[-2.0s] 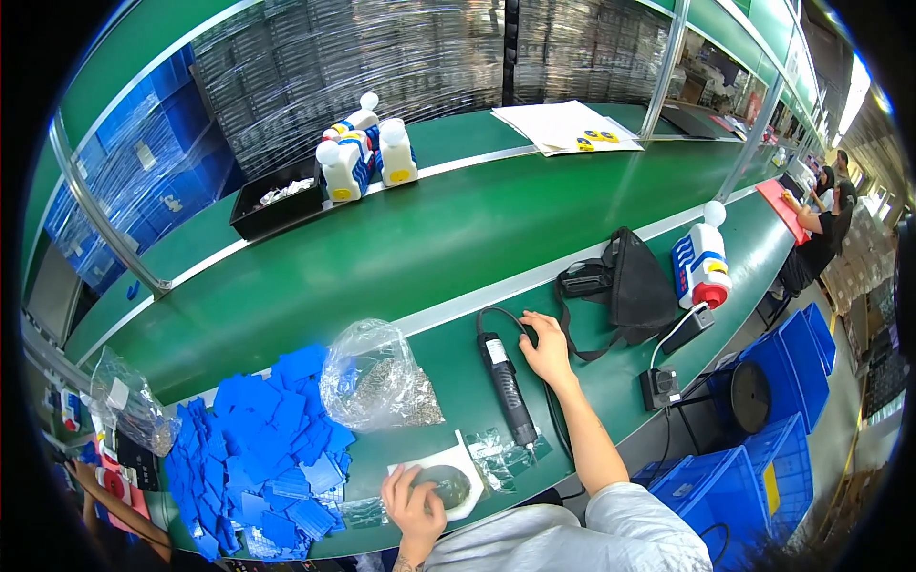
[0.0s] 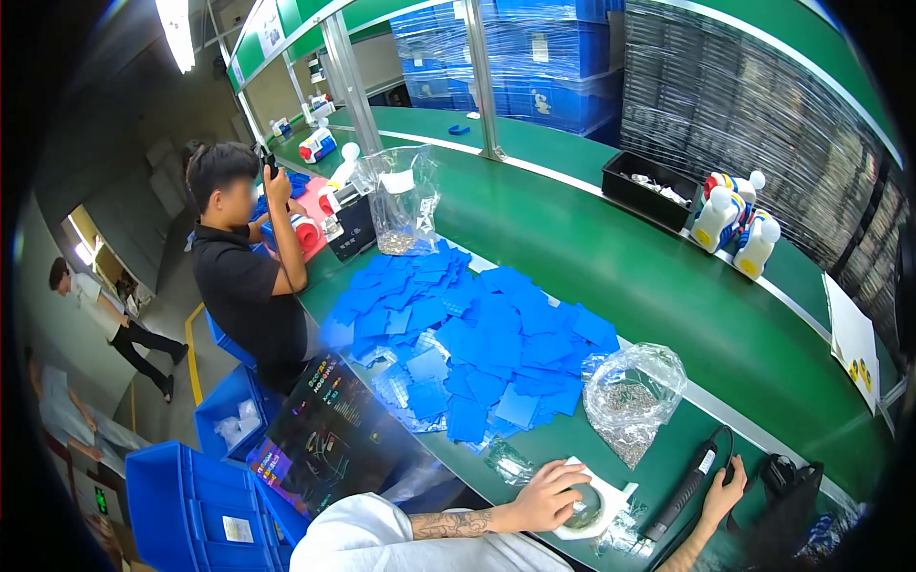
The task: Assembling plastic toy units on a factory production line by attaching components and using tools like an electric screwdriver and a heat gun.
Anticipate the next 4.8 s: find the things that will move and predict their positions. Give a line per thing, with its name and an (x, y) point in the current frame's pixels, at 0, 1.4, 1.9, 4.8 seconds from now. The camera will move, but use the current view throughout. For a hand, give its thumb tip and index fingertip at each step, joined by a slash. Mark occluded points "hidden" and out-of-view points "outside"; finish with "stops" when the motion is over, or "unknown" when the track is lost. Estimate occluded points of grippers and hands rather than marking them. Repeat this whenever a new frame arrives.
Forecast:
left hand: (570, 502)/(576, 498) (551, 498)/(560, 497) stops

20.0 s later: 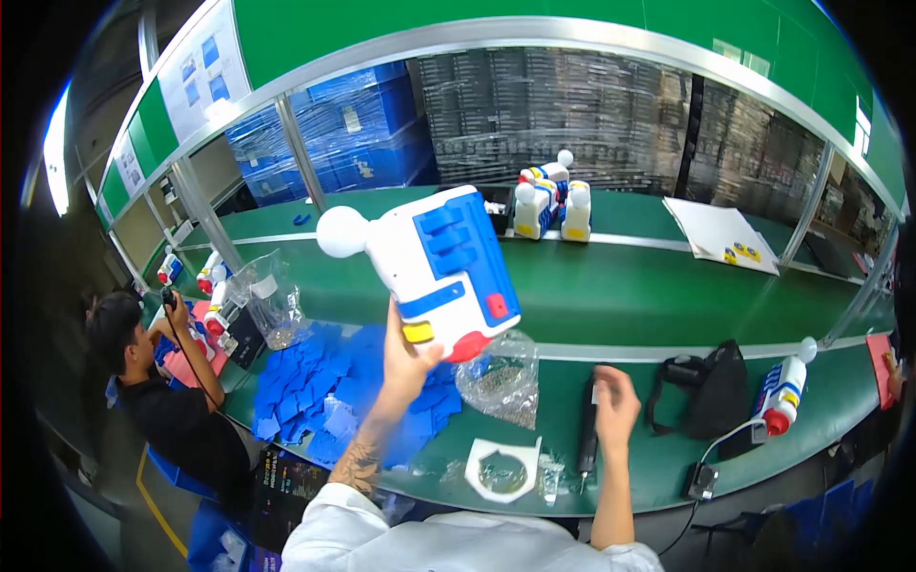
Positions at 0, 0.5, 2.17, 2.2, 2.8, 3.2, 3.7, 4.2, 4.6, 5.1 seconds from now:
white and blue plastic toy with red nozzle: (441, 275) (547, 444) (503, 475) (502, 476) (507, 476) stops
blue plastic battery cover: hidden hidden hidden hidden hidden (417, 423) (524, 478) (513, 460) stops
left hand: (444, 344)/(399, 289) (509, 481)/(522, 459) (398, 473)/(399, 443) (397, 475)/(397, 445) (391, 464)/(396, 445) (408, 427)/(405, 406) (516, 476)/(532, 460) (500, 460)/(510, 445) (505, 460)/(513, 446) (502, 468)/(509, 451)
right hand: (596, 387)/(596, 372) (576, 410)/(525, 406) (568, 445)/(558, 429) (568, 444)/(557, 430) (559, 445)/(555, 429) (556, 446)/(548, 434) stops

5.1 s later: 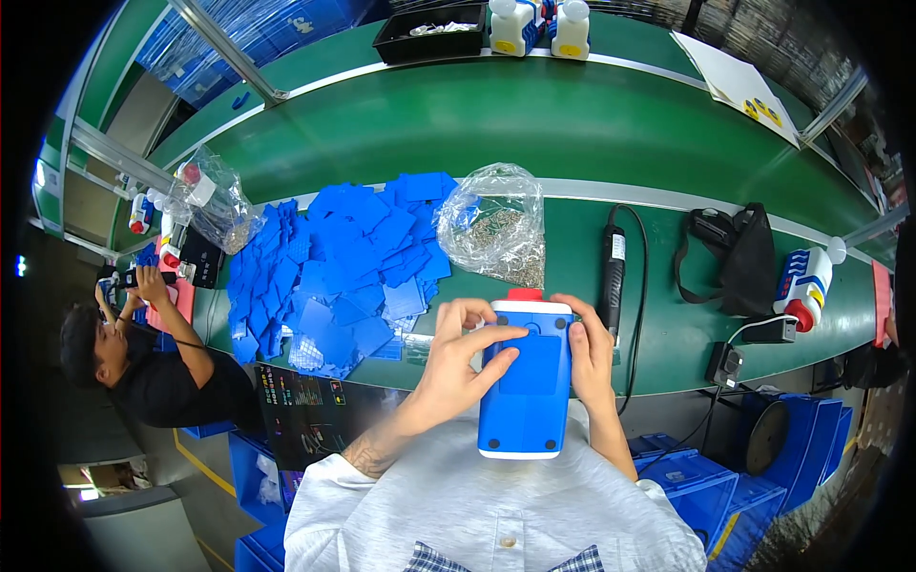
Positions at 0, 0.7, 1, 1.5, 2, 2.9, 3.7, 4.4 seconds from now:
black electric screwdriver: (613, 283) (613, 283) (613, 283) (608, 279) (696, 287) (718, 351) (677, 385) (679, 394)
left hand: (509, 353)/(516, 330) (495, 268)/(494, 249) (488, 232)/(493, 224) (482, 235)/(482, 233) (481, 215)/(480, 209) (515, 251)/(516, 237) (513, 302)/(534, 280) (515, 317)/(548, 289)
right hand: (570, 322)/(560, 298) (555, 329)/(556, 295) (579, 328)/(568, 298) (596, 289)/(628, 251) (683, 290)/(700, 260) (775, 385)/(797, 303) (697, 416)/(746, 308) (701, 415)/(734, 306)

